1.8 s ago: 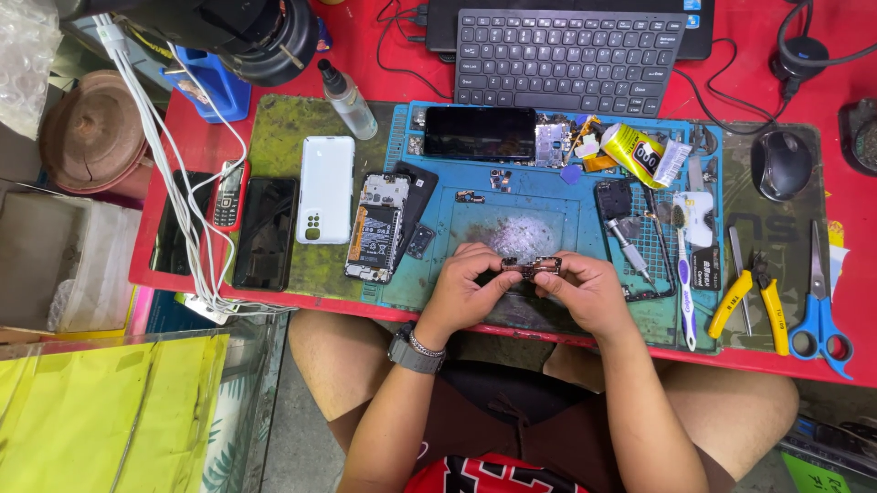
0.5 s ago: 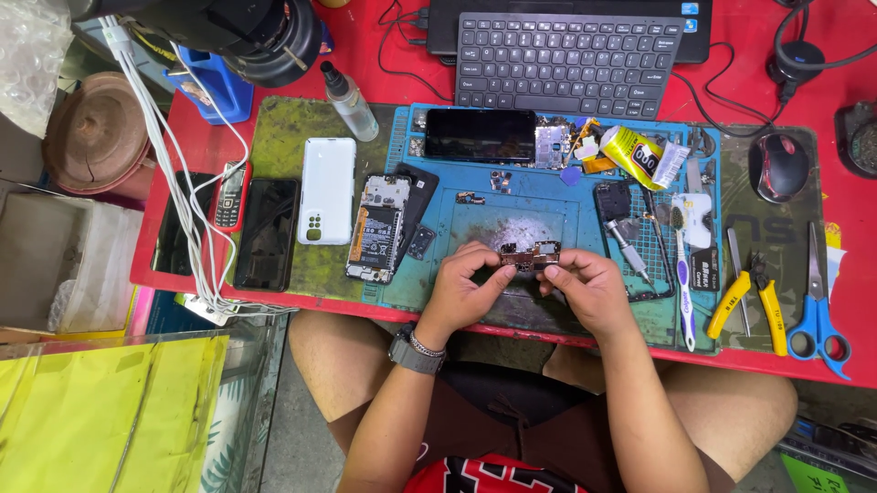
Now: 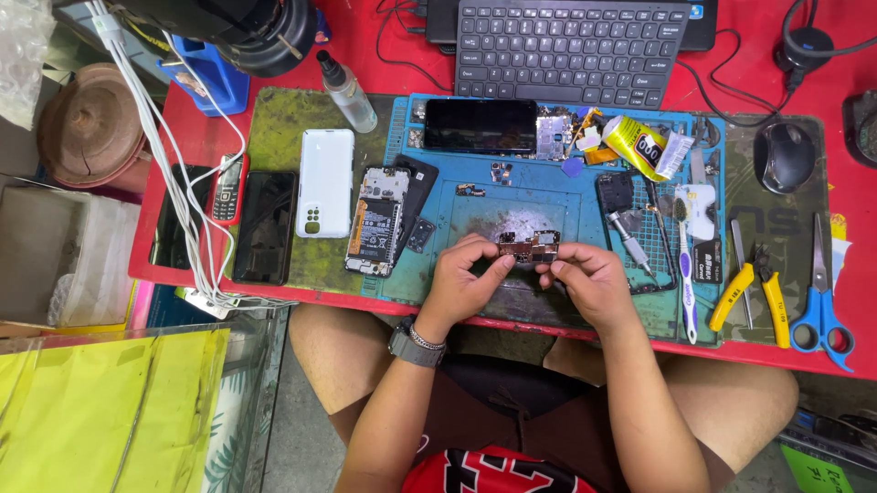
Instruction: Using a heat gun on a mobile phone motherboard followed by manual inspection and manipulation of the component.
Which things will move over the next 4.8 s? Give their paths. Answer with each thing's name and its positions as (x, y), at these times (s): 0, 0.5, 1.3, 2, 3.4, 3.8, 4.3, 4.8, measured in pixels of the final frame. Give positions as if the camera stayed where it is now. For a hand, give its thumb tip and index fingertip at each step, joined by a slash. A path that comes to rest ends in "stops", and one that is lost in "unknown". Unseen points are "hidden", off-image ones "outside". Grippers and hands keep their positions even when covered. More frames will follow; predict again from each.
left hand: (511, 256)/(499, 269) (511, 256)/(499, 268) (517, 262)/(502, 272) (517, 259)/(500, 270) (501, 250)/(495, 266) (512, 256)/(499, 269) (510, 260)/(507, 235) (507, 269)/(505, 219)
right hand: (553, 265)/(548, 256) (552, 265)/(549, 268) (544, 265)/(545, 263) (547, 265)/(544, 259) (564, 250)/(564, 267) (552, 260)/(550, 245) stops

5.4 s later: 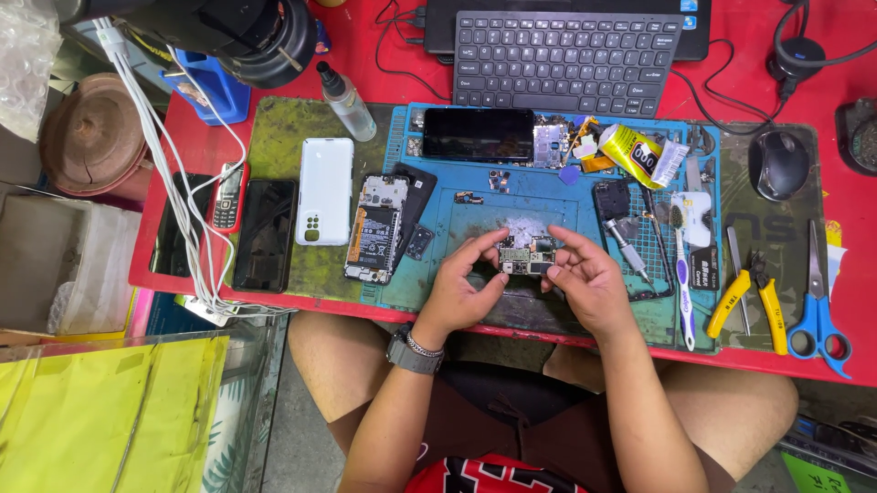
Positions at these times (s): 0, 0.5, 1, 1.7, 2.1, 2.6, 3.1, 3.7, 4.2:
left hand: (505, 275)/(507, 231) (505, 278)/(505, 233) (507, 280)/(506, 235) (509, 282)/(507, 237) (510, 283)/(508, 238) (509, 282)/(508, 238) (510, 283)/(507, 232) (449, 261)/(488, 220) (404, 243)/(464, 213)

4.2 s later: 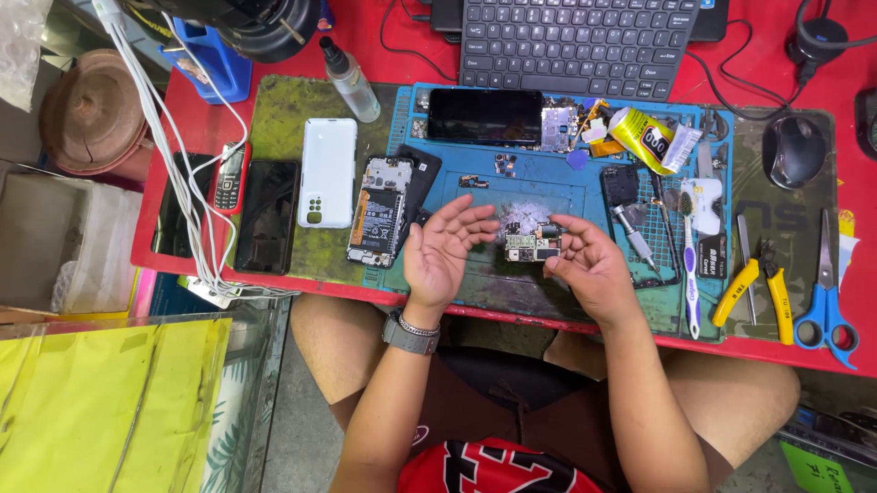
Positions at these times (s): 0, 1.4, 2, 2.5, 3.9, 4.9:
left hand: (407, 225)/(469, 196) (518, 272)/(513, 215) (515, 269)/(512, 217) (521, 270)/(513, 219) (524, 275)/(514, 226) (532, 282)/(524, 230)
right hand: (550, 263)/(559, 217) (548, 263)/(556, 217) (550, 262)/(556, 216) (550, 262)/(555, 218) (550, 268)/(554, 217) (534, 289)/(543, 227)

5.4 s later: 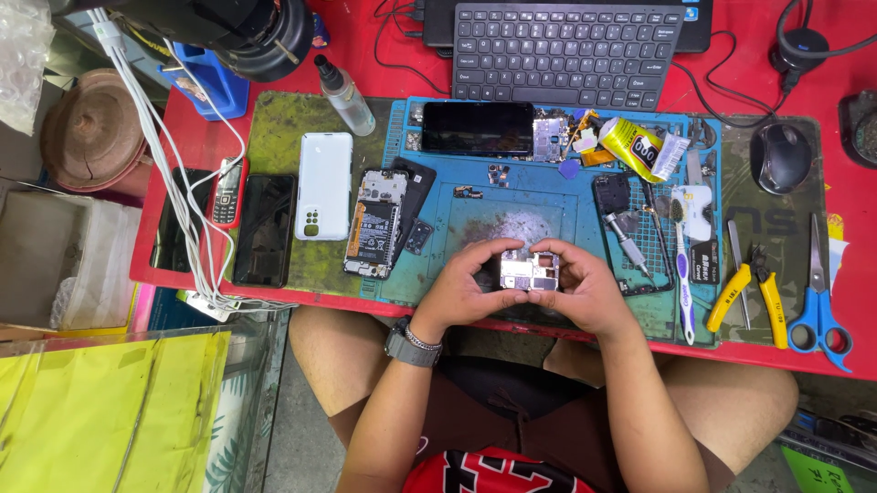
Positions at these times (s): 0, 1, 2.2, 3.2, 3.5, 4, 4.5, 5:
phone motherboard: (529, 270) (533, 276) (520, 261) (515, 254) (517, 256) (522, 254) stops
left hand: (529, 302)/(523, 243) (522, 301)/(519, 246) (516, 281)/(503, 229) (512, 276)/(491, 225) (514, 278)/(494, 227) (513, 280)/(498, 227) (504, 266)/(500, 222) (500, 267)/(501, 219)
right hand: (529, 301)/(534, 251) (525, 305)/(530, 258) (540, 279)/(549, 227) (557, 256)/(563, 256) (544, 274)/(554, 223) (537, 278)/(546, 227) (541, 272)/(551, 223) (543, 270)/(554, 221)

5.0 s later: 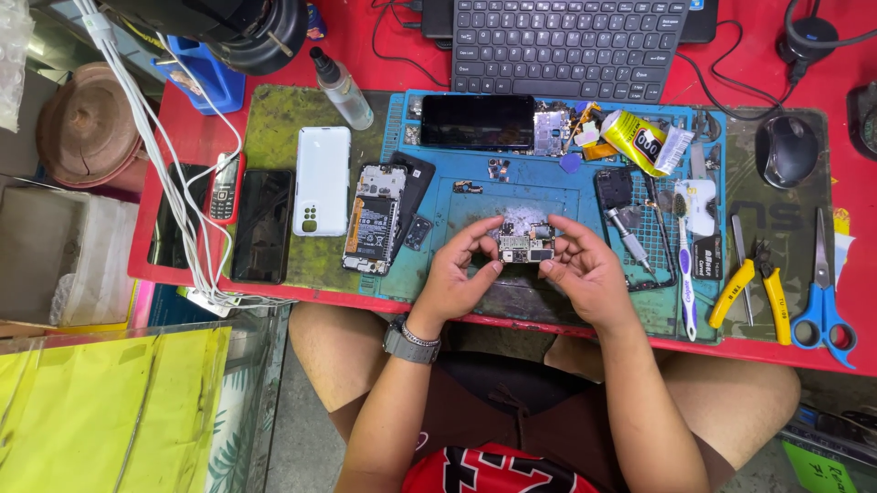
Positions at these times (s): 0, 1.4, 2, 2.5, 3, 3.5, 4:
phone motherboard: (526, 245) (527, 248) (528, 249) (528, 249) (528, 250) (510, 250) (504, 264)
left hand: (501, 262)/(501, 214) (503, 264)/(502, 222) (505, 267)/(502, 224) (505, 268)/(502, 225) (509, 271)/(504, 227) (493, 259)/(488, 245) (533, 296)/(513, 297)
right hand: (544, 265)/(556, 216) (542, 270)/(554, 218) (542, 269)/(553, 217) (542, 270)/(551, 219) (542, 269)/(548, 219) (600, 259)/(603, 229) (693, 283)/(701, 271)

